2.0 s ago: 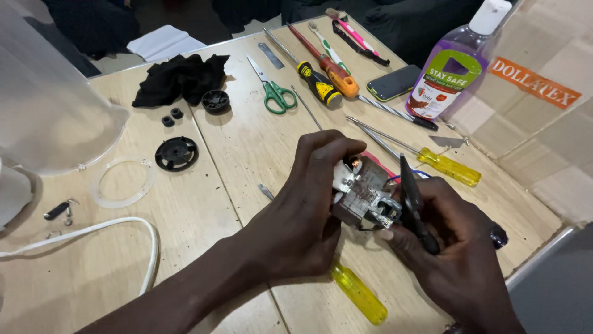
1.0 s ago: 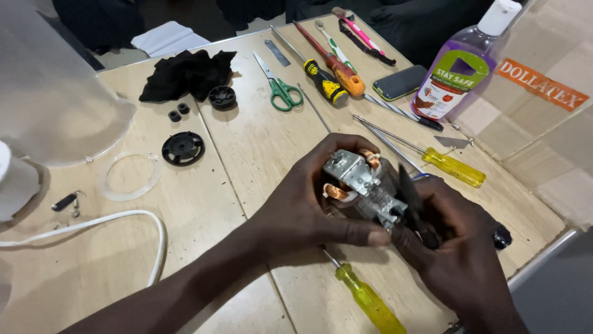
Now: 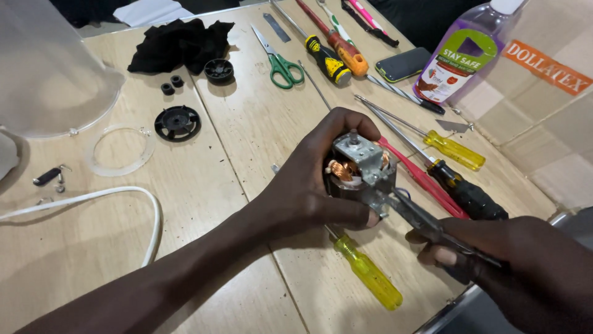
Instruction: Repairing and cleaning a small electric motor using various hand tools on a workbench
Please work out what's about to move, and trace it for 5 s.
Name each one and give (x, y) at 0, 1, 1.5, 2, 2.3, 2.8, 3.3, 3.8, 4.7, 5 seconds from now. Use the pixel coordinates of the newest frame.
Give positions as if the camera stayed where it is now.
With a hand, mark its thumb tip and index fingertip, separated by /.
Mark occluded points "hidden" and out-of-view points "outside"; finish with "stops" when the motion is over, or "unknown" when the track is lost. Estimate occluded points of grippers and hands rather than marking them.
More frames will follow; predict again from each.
small electric motor with copper coils: (359, 171) (376, 195) (367, 179) (372, 187) (371, 189) (347, 156) (370, 171) (384, 191) (390, 203) (389, 201)
black needle-nose pliers: (440, 238) (498, 239) (478, 218) (476, 249) (461, 251) (454, 235) (417, 206) (422, 210) hidden hidden
left hand: (375, 222)/(375, 145) (396, 235)/(392, 168) (395, 225)/(392, 153) (367, 228)/(404, 164) (362, 231)/(401, 169) (354, 204)/(367, 134) (376, 201)/(395, 138) (406, 254)/(396, 165) (407, 238)/(406, 173) (401, 259)/(406, 170)
right hand: (437, 261)/(415, 245) (498, 232)/(470, 245) (483, 233)/(449, 228) (483, 258)/(445, 248) (460, 264)/(437, 233) (455, 239)/(440, 246) (415, 211)/(417, 198) (418, 212)/(416, 201) (384, 225)/(409, 194) (400, 233)/(419, 201)

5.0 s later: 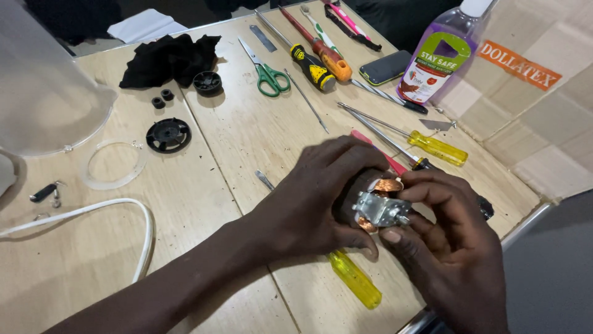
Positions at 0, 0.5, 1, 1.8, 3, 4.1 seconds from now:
small electric motor with copper coils: (373, 202) (373, 203) (359, 193) (355, 181) (312, 137) (311, 170)
flathead screwdriver with translucent yellow handle: (333, 253) (333, 253) (333, 253) (333, 253) (387, 283) (375, 289)
left hand: (384, 258)/(387, 172) (383, 254)/(384, 173) (368, 245)/(365, 165) (375, 220)/(362, 153) (334, 160)/(326, 114) (316, 116)/(328, 143)
right hand: (387, 232)/(404, 200) (388, 234)/(403, 200) (385, 230)/(396, 191) (393, 229)/(405, 187) (416, 318)/(403, 294) (384, 293)/(376, 310)

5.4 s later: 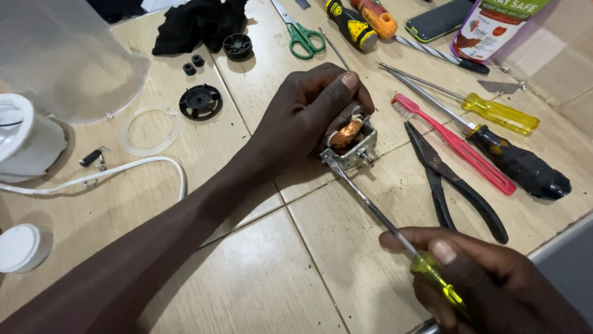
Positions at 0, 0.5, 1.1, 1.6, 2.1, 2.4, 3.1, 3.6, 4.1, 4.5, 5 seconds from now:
small electric motor with copper coils: (348, 137) (354, 144) (356, 145) (354, 144) (348, 138) (341, 133) (343, 136) (343, 132) (344, 130) stops
flathead screwdriver with translucent yellow handle: (414, 255) (434, 246) (434, 239) (442, 228) (433, 224) (428, 230) (420, 229) (416, 221) (413, 222) (408, 222) (404, 230)
left hand: (359, 78)/(372, 111) (369, 87)/(375, 118) (365, 85)/(374, 118) (362, 84)/(368, 117) (371, 77)/(370, 112) (356, 103)/(360, 101) (357, 84)/(362, 113) (352, 77)/(355, 111) (351, 74)/(360, 105) (349, 71)/(355, 107) (344, 73)/(354, 102)
right hand: (433, 249)/(382, 253) (439, 229)/(381, 227) (439, 229)/(385, 220) (446, 207)/(398, 227) (451, 241)/(414, 209) (436, 236)/(398, 211) (434, 230)/(389, 194) (429, 219)/(389, 191) (419, 220)/(383, 190) (417, 219)/(382, 195) (416, 231)/(381, 204)

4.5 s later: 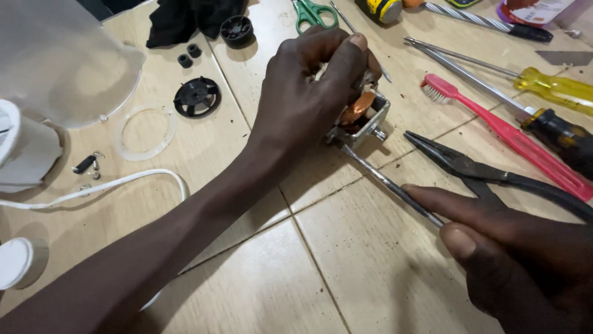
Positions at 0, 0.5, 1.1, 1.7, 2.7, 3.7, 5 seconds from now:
flathead screwdriver with translucent yellow handle: (443, 226) (437, 236) (462, 270) (450, 246) (470, 234) (448, 225) (462, 233)
right hand: (455, 223)/(409, 192) (453, 237)/(408, 202) (458, 299)/(429, 226) (453, 232)/(414, 216) (464, 220)/(409, 203) (453, 220)/(412, 199) (465, 227)/(431, 189)

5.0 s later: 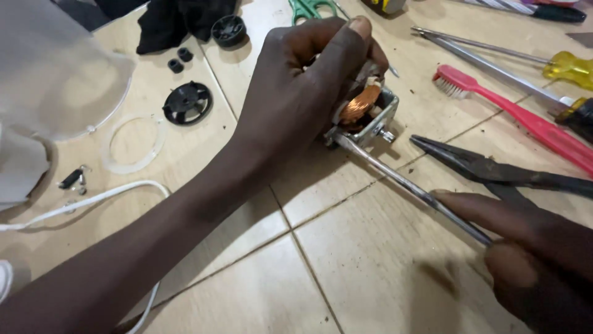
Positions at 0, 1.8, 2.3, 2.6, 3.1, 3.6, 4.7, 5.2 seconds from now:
flathead screwdriver with translucent yellow handle: (488, 243) (473, 215) (486, 230) (493, 239) (504, 252) (515, 270) (512, 242) (505, 241)
left hand: (365, 23)/(380, 74) (357, 17)/(381, 69) (357, 18)/(378, 71) (365, 18)/(379, 73) (372, 13)/(386, 70) (373, 16)/(386, 73) (371, 18)/(385, 71) (366, 18)/(383, 72)
right hand: (493, 236)/(448, 193) (471, 216)/(426, 177) unknown

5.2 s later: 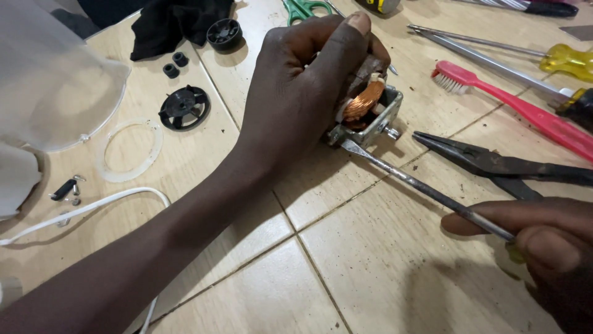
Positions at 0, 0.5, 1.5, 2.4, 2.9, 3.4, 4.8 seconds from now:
small electric motor with copper coils: (365, 104) (364, 103) (371, 104) (371, 101) (362, 109) (362, 109) (366, 92)
flathead screwdriver with translucent yellow handle: (511, 238) (510, 239) (503, 237) (423, 255) (424, 248) stops
pinkish-red toothbrush: (526, 109) (526, 109) (526, 109) (526, 109) (520, 103) (567, 42) (411, 57)
left hand: (365, 17)/(382, 71) (366, 15)/(383, 69) (367, 14)/(387, 71) outside/(355, 53) (319, 28)/(305, 51) (323, 15)/(282, 51) (383, 138)/outside
right hand: (530, 227)/(459, 231) (521, 216)/(436, 232) (516, 215)/(449, 210) (462, 296)/(455, 241) outside/(578, 119) outside (428, 88)/(407, 28)

